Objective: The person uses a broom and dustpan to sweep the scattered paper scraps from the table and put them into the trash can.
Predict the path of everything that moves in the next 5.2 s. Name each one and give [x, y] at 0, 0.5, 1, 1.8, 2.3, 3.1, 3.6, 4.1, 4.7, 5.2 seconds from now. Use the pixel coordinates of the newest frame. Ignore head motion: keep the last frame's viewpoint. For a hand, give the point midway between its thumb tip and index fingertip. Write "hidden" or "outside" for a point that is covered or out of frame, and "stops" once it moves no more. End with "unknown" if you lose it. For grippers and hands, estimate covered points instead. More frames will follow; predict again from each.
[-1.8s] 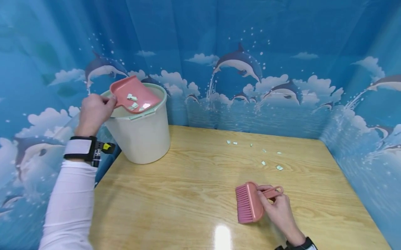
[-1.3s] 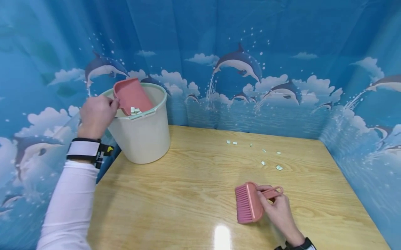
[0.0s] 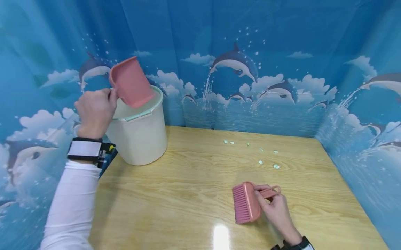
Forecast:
pink dustpan: [131, 83] [180, 103] [204, 157] [225, 191] stops
pink hand brush: [248, 201] [247, 202] [246, 200] [276, 170] [277, 159] [258, 180] [260, 179] [256, 188] [265, 179] [254, 187]
pale green paper scrap: [260, 162] [260, 162] [260, 162] [260, 162] [260, 162] [256, 175] [254, 183] [251, 190] [252, 190] [247, 190]
left hand: [113, 97] [158, 110] [185, 158] [207, 184] stops
right hand: [254, 190] [253, 191] [254, 189] [282, 164] [278, 159] [259, 182] [259, 179] [256, 188] [261, 178] [253, 180]

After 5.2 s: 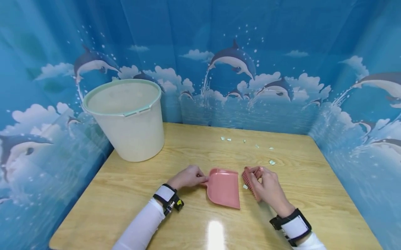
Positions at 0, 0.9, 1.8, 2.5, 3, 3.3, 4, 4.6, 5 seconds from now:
pink hand brush: [252, 183] [240, 179] [268, 153] [278, 159] [266, 168] [260, 177] [266, 172] [248, 180] [237, 177]
pale green paper scrap: [245, 186] [227, 182] [230, 180] [230, 180] [230, 180] [230, 180] [230, 180] [230, 180] [226, 180]
pale green paper scrap: [272, 162] [272, 162] hidden [272, 162] [259, 172] [250, 183] [248, 187] [239, 187] [223, 185]
right hand: [251, 176] [244, 165] [272, 151] [280, 160] [268, 165] [260, 171] [260, 169] [252, 170] [239, 168]

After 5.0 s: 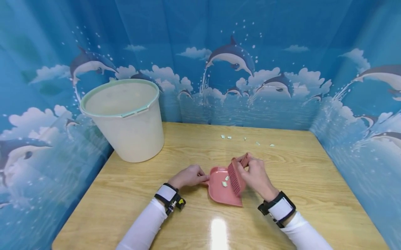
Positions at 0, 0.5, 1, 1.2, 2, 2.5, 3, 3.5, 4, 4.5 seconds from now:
pink hand brush: [237, 176] [236, 157] [272, 135] [280, 139] [270, 156] [261, 173] [262, 163] [255, 173] [246, 177] [238, 177]
pale green paper scrap: [227, 178] [219, 179] stops
pale green paper scrap: [224, 183] [213, 184] stops
pale green paper scrap: [272, 145] [272, 145] [272, 145] [272, 145] [260, 157] [249, 176] [247, 179] [247, 179] [236, 184] [226, 182]
right hand: [239, 167] [236, 146] [271, 135] [280, 141] [270, 156] [260, 170] [260, 162] [250, 166] [245, 163] [240, 161]

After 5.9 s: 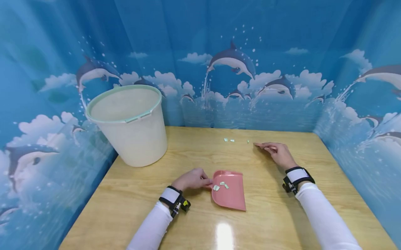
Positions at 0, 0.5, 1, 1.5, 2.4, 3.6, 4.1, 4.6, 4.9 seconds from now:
pink hand brush: [263, 147] [262, 160] [257, 173] [261, 166] [244, 179] [250, 139] [250, 146] [255, 169] [259, 171]
pale green paper scrap: hidden [260, 162] [255, 178] [251, 188] [236, 189] [226, 191] stops
pale green paper scrap: [248, 142] [248, 142] [248, 142] [248, 142] [248, 142] hidden [248, 149] [248, 174] [247, 179]
right hand: [262, 147] [262, 160] [257, 171] [257, 165] [245, 168] [249, 140] [250, 146] [250, 165] [255, 165]

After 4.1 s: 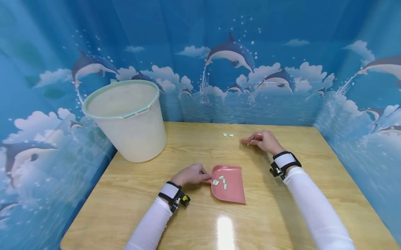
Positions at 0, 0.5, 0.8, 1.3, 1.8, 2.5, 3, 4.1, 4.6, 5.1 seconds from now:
pink hand brush: [249, 141] [254, 164] [258, 166] [252, 157] [243, 169] [238, 135] [237, 133] [236, 144] [253, 158] [258, 152]
pale green paper scrap: [247, 144] [247, 169] [246, 174] [246, 174] [237, 184] [228, 186] stops
pale green paper scrap: [231, 135] [231, 135] [231, 135] [231, 135] [231, 135] [231, 135] [231, 135] [231, 148] [247, 167] [246, 172]
right hand: [249, 141] [249, 160] [254, 160] [248, 157] [240, 160] [238, 125] [235, 132] [237, 144] [254, 155] [253, 148]

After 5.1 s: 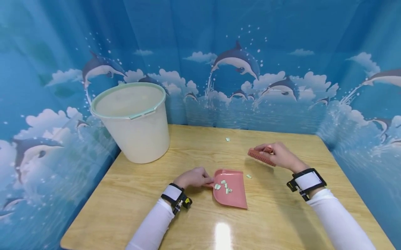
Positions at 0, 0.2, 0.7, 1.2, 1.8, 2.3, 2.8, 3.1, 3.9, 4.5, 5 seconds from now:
pink hand brush: [262, 157] [263, 162] [258, 172] [248, 178] [242, 176] [241, 138] [231, 134] [228, 138] [246, 154] [248, 157] [246, 165]
pale green paper scrap: [249, 176] [249, 176] [249, 176] [239, 183] [229, 183] stops
pale green paper scrap: [227, 139] [227, 139] [227, 139] [227, 139] [227, 139] [227, 139] [227, 139] [232, 144] [244, 159] [245, 170] [246, 170]
right hand: [257, 152] [255, 157] [252, 167] [245, 165] [242, 161] [244, 139] [236, 138] [232, 141] [249, 152] [249, 159] [250, 168]

